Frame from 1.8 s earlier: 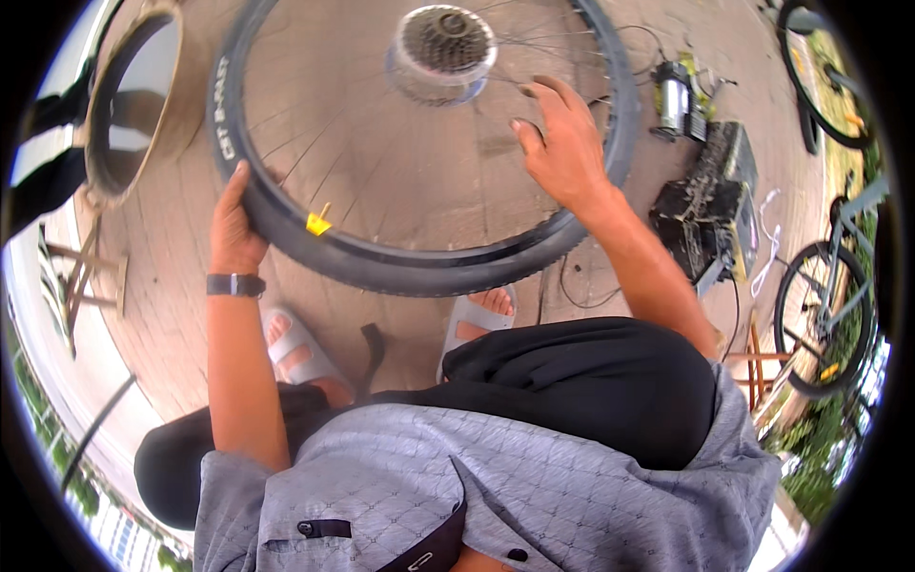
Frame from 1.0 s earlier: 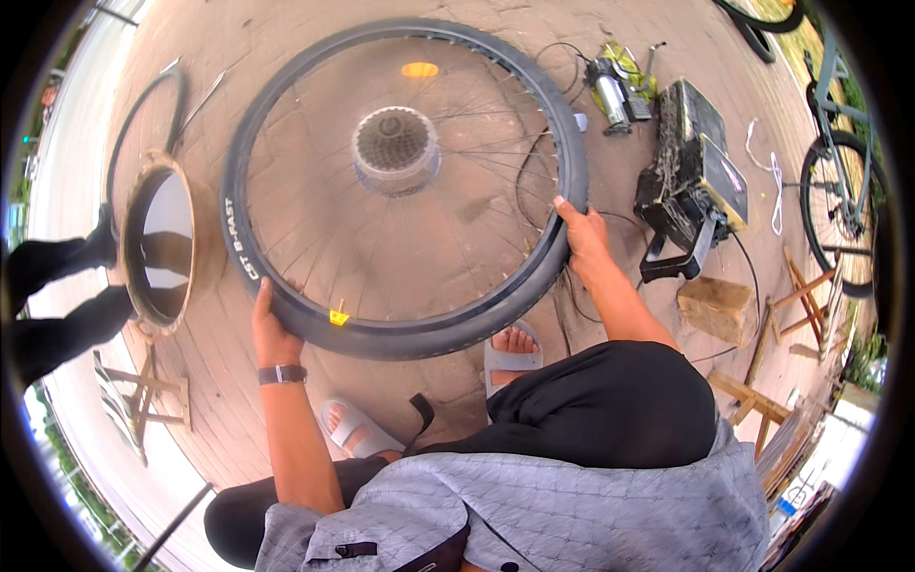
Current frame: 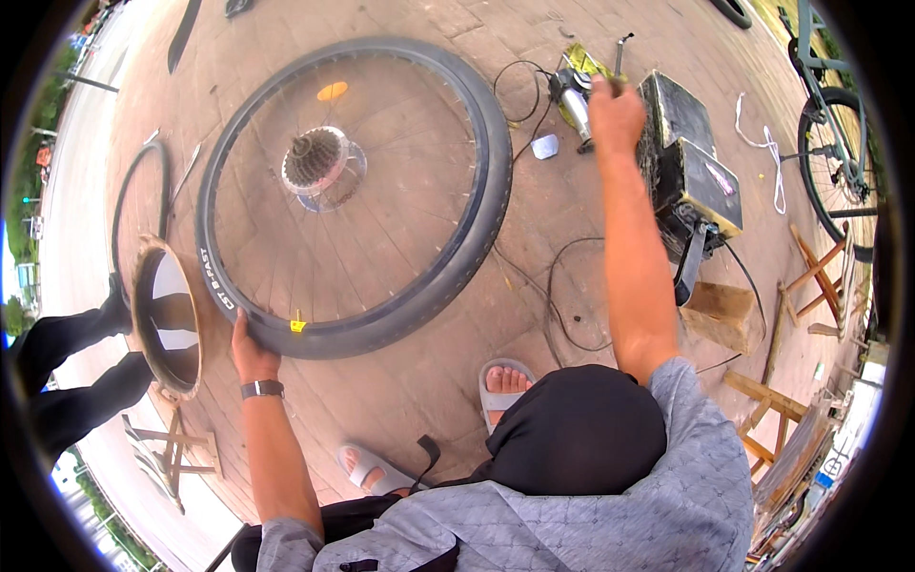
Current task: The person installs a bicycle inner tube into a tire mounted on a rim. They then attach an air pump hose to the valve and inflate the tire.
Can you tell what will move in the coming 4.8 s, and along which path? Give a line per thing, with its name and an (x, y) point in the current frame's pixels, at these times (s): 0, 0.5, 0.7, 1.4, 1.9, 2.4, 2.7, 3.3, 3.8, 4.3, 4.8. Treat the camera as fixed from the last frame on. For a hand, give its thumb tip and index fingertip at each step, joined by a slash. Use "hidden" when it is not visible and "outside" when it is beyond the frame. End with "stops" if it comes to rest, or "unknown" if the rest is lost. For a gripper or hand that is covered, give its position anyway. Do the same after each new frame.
bicycle wheel with black tire: (343, 183) (343, 190) (344, 192) (343, 190) (335, 194) (325, 222) (332, 235) (353, 262) stops
electric air pump with gauge and hose: (578, 103) (578, 108) (579, 116) (554, 349) (580, 344) (565, 353) (542, 372) (521, 385) (542, 366) (512, 336) (505, 333)
left hand: (240, 311)/(251, 307) (251, 313)/(258, 313) (251, 313)/(259, 313) (259, 308)/(269, 306) (272, 317)/(282, 311) (343, 321)/(350, 313) (387, 322)/(389, 314) (486, 358)/(478, 340) (544, 361)/(546, 350) (524, 352)/(508, 327) (407, 325)/(406, 317)
right hand: (587, 78)/(606, 89) (570, 78)/(593, 70) (579, 103)/(600, 83) (564, 372)/(555, 332) (558, 236)/(561, 231) (595, 212)/(588, 201) (472, 281)/(465, 261) (479, 268)/(474, 261) (486, 242)/(481, 241) (378, 274)/(399, 274) (390, 292)/(411, 293)

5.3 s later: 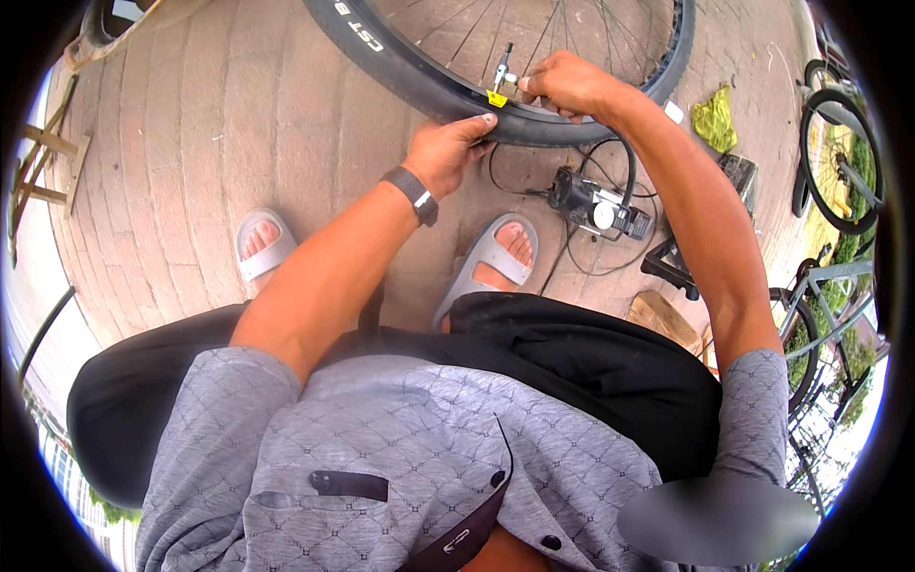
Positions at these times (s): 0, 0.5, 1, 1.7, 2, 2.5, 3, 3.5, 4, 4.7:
bicycle wheel with black tire: (503, 21) (506, 20) (504, 23) (511, 44) (510, 46) (506, 37) (503, 28) outside outside outside
left hand: (489, 117)/(485, 108) (489, 115)/(485, 108) (492, 115)/(487, 108) (489, 112)/(488, 106) (486, 109)/(486, 105) (481, 105)/(480, 100) (476, 98)/(479, 97) (463, 92)/(468, 94) (372, 41)/(374, 41) (386, 39)/(380, 42)
right hand: (517, 84)/(530, 102) (517, 80)/(505, 29) (517, 90)/(509, 35) (538, 89)/(551, 80) (562, 180)/(576, 171) (562, 177)/(563, 170) (560, 178)/(562, 172) (567, 170)/(567, 163) (525, 177)/(538, 167) (533, 170)/(544, 162)

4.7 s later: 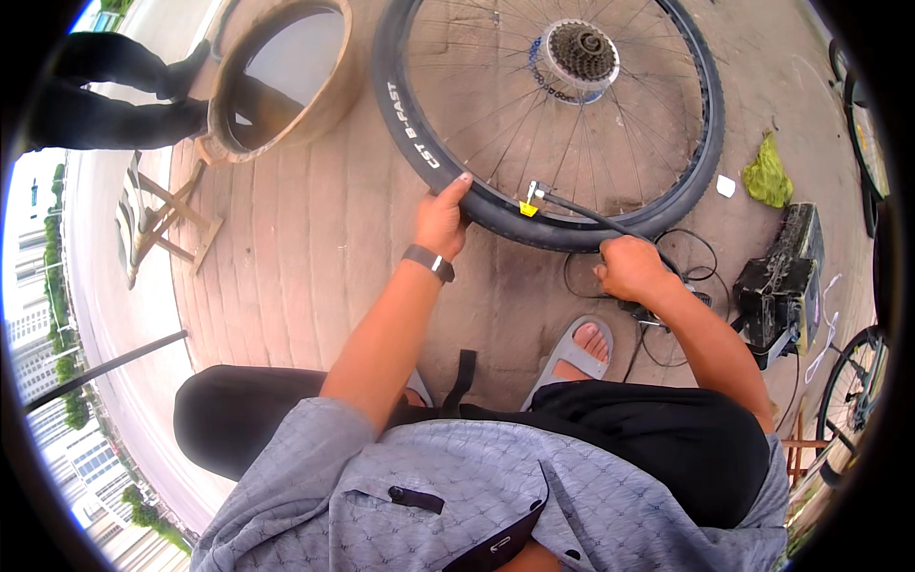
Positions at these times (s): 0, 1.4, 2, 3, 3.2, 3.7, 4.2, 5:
bicycle wheel with black tire: (558, 79) (557, 111) (556, 113) (551, 121) (550, 123) (550, 127) (555, 114) (558, 80)
left hand: (466, 174)/(464, 175) (406, 143)/(427, 142) (401, 145)/(423, 141) (402, 145)/(425, 141) (402, 145)/(426, 141) (403, 144)/(425, 141) (405, 145)/(428, 142) (447, 158)/(441, 157)

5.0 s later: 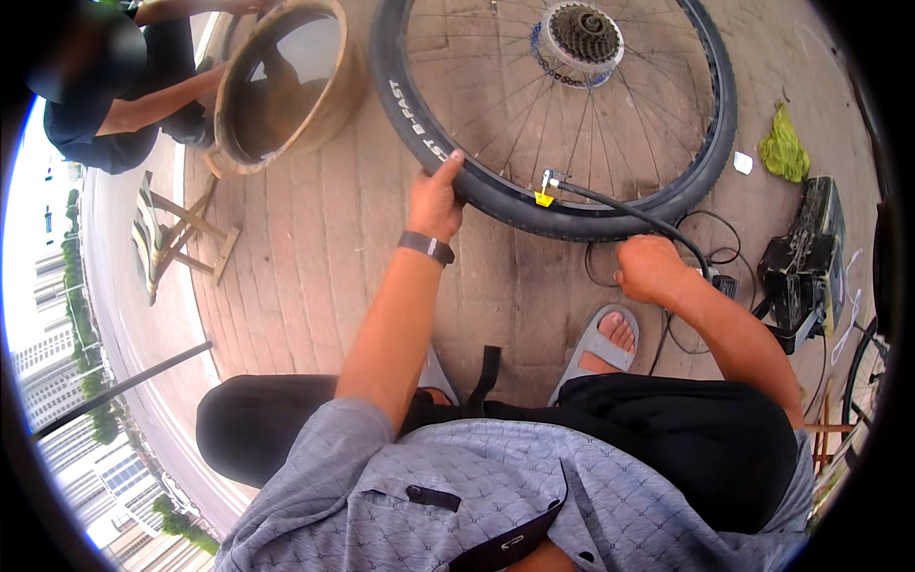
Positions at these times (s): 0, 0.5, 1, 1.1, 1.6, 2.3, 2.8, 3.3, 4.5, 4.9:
bicycle wheel with black tire: (565, 64) (563, 62) (566, 67) (565, 68) (562, 80) (564, 94) (567, 103) (562, 111) (555, 205) (480, 181)
electric air pump with gauge and hose: (711, 285) (711, 285) (711, 285) (711, 285) (711, 285) (673, 283) (672, 286) (672, 283) (688, 288) (688, 288)
left hand: (458, 152)/(454, 152) (461, 157)/(457, 154) (476, 165)/(473, 163) (489, 176)/(488, 174) (512, 188)/(512, 186) (514, 193)/(512, 188) (515, 195)/(512, 191) (516, 196)/(512, 191) (505, 191)/(503, 191) (497, 186)/(497, 190)
right hand: (622, 276)/(632, 269) (622, 277)/(631, 267) (620, 276)/(628, 264) (618, 275)/(626, 263) (564, 179)/(571, 168) (551, 179)/(559, 172) (552, 181)/(557, 176) (551, 182)/(562, 172) (704, 327)/(704, 329) (568, 487)/(571, 493)

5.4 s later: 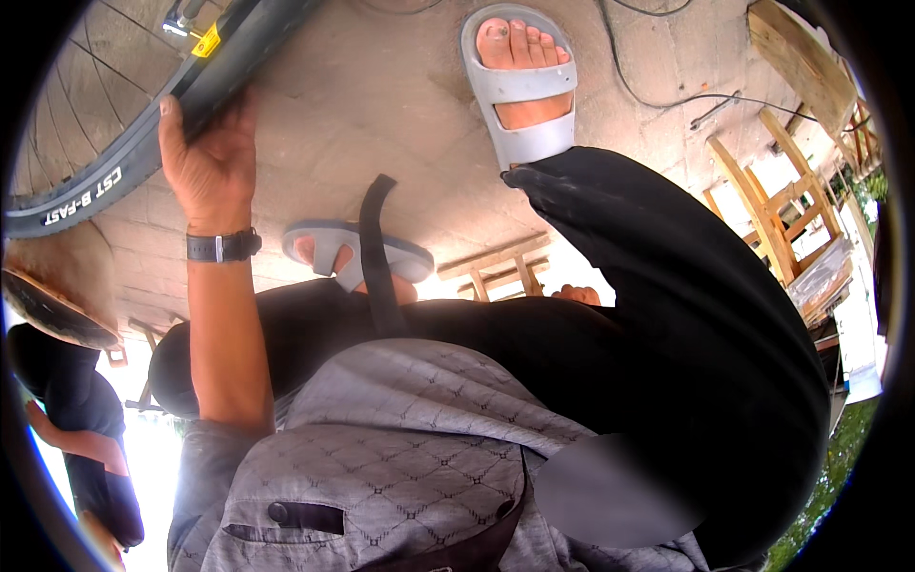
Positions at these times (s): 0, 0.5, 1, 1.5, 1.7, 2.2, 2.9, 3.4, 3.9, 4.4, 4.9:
bicycle wheel with black tire: (114, 86) (104, 67) (119, 50) hidden hidden hidden hidden hidden hidden hidden hidden
small wooden folding stool: (500, 272) (506, 282) (503, 245) (504, 239) (499, 247) (491, 242) stops
left hand: (168, 100)/(193, 76) (172, 106)/(198, 83) (179, 118)/(212, 96) (208, 530)/(160, 462) outside outside outside (113, 179)/(130, 148) (120, 152)/(128, 130) (117, 168)/(126, 136) (180, 195)/(194, 163)
right hand: (538, 239)/(547, 241) (552, 225)/(560, 226) (544, 159)/(554, 159) (565, 137)/(573, 131) (606, 131)/(612, 124) (742, 159)/(750, 146) (779, 105)/(787, 69) (458, 54)/(460, 17) (382, 74)/(394, 66) (406, 60)/(414, 55) (388, 43)/(398, 53)

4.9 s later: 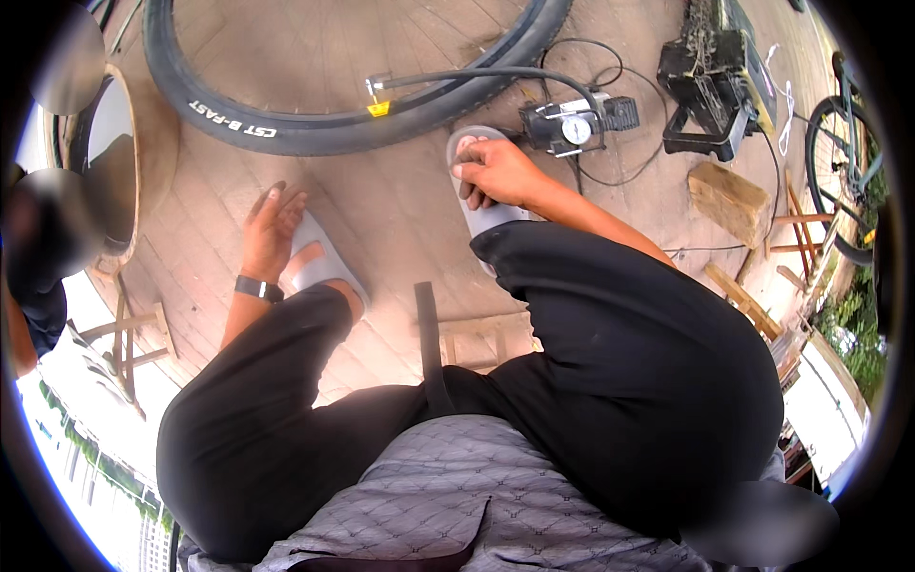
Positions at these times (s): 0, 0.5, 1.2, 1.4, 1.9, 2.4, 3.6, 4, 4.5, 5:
left hand: (275, 190)/(286, 184) (278, 200)/(292, 192) (289, 205)/(299, 201) (294, 205)/(301, 199) (296, 207)/(304, 201) (302, 208)/(310, 202) (307, 207)/(315, 202) (301, 209)/(308, 203) (294, 207)/(301, 201) (292, 207)/(301, 201)

